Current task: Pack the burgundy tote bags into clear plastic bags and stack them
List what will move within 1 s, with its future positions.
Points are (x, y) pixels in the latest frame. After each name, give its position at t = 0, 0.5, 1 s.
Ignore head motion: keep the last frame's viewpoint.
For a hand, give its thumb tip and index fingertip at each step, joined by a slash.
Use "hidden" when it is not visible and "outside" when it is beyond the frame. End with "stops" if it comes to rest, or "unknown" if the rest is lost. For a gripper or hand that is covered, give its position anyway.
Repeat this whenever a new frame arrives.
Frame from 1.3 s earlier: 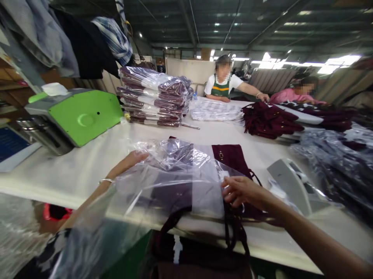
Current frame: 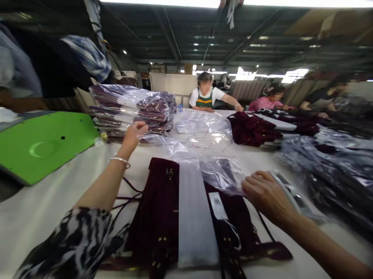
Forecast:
clear plastic bag: (195, 147) (185, 172) (188, 179)
left hand: (152, 125)/(150, 126) (208, 193)/(206, 196) (221, 210)/(217, 211)
right hand: (242, 188)/(248, 197) (220, 204)/(228, 201) (226, 210)/(234, 213)

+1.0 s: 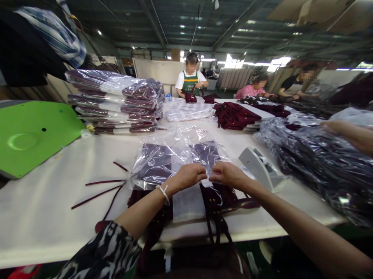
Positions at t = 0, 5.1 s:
clear plastic bag: (178, 157) (186, 179)
left hand: (206, 178)/(203, 179) (119, 208)/(121, 201)
right hand: (210, 177)/(217, 179) (186, 239)/(178, 237)

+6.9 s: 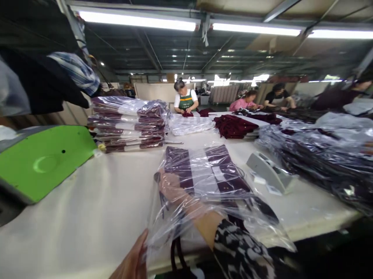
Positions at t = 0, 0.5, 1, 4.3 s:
clear plastic bag: (204, 194) (201, 195) (198, 197) (198, 180)

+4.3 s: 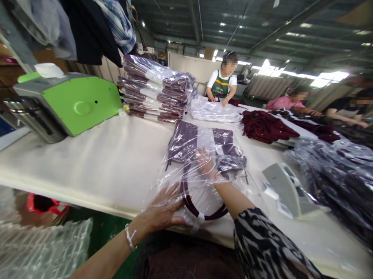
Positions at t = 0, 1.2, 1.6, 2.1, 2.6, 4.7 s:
white barcode label: hidden (270, 186) (263, 205) (237, 200) (226, 200) (185, 174)
left hand: (183, 224)/(191, 194) (201, 220)/(203, 212) (267, 204)/(265, 204) (242, 210)/(241, 204) (229, 205)/(226, 186) (182, 178)/(185, 180)
right hand: (197, 156)/(195, 151) (274, 189)/(270, 191) (274, 215)/(267, 208) (252, 197)/(245, 191) (234, 197)/(232, 197) (190, 142)/(187, 144)

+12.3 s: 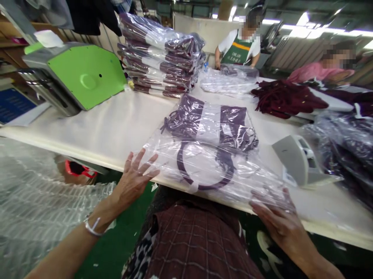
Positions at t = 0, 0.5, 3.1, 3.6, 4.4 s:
clear plastic bag: (209, 151) (207, 147) (205, 152) (204, 154) (205, 141)
left hand: (150, 177)/(162, 172) (151, 207)/(158, 199) (179, 162)/(180, 156) (146, 177)/(135, 165) (201, 104)/(198, 97)
right hand: (259, 211)/(247, 203) (230, 235)/(221, 230) (190, 186)/(189, 173) (234, 206)/(246, 192) (226, 107)/(234, 103)

